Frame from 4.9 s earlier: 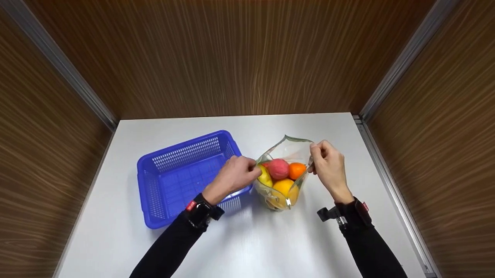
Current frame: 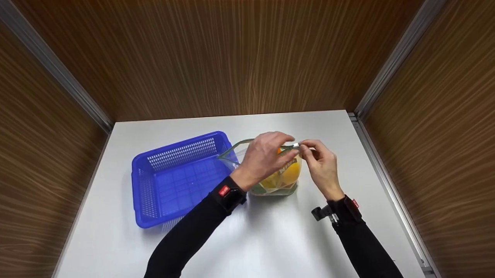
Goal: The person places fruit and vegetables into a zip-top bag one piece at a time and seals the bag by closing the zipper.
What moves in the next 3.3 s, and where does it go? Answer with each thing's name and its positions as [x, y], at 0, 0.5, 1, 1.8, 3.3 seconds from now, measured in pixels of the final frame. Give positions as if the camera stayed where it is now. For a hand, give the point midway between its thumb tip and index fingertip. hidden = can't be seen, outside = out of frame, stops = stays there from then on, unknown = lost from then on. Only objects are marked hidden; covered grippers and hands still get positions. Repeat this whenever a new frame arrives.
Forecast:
left hand: [298, 143] [298, 144] [296, 143] [290, 145] [277, 147]

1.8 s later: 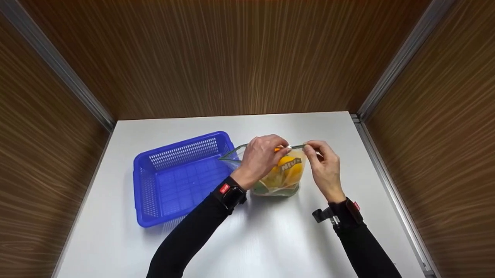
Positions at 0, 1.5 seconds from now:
left hand: [293, 146] [280, 148]

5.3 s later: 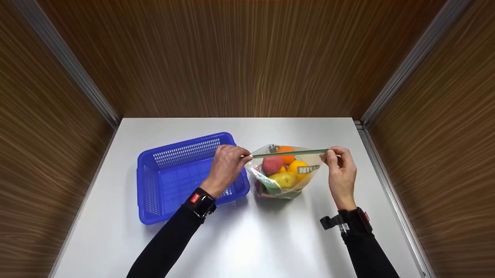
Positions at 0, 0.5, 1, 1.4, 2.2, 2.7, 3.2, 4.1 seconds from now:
clear zip-top bag of fruit and vegetables: [284, 171] [284, 172] [283, 172] [284, 172] [284, 176] [283, 173] [288, 178] [283, 188]
left hand: [255, 155] [251, 154] [246, 155] [244, 155] [248, 160] [270, 181] [279, 183] [279, 190]
right hand: [333, 149] [333, 149] [333, 150] [334, 150] [307, 167] [308, 160] [311, 151] [308, 173]

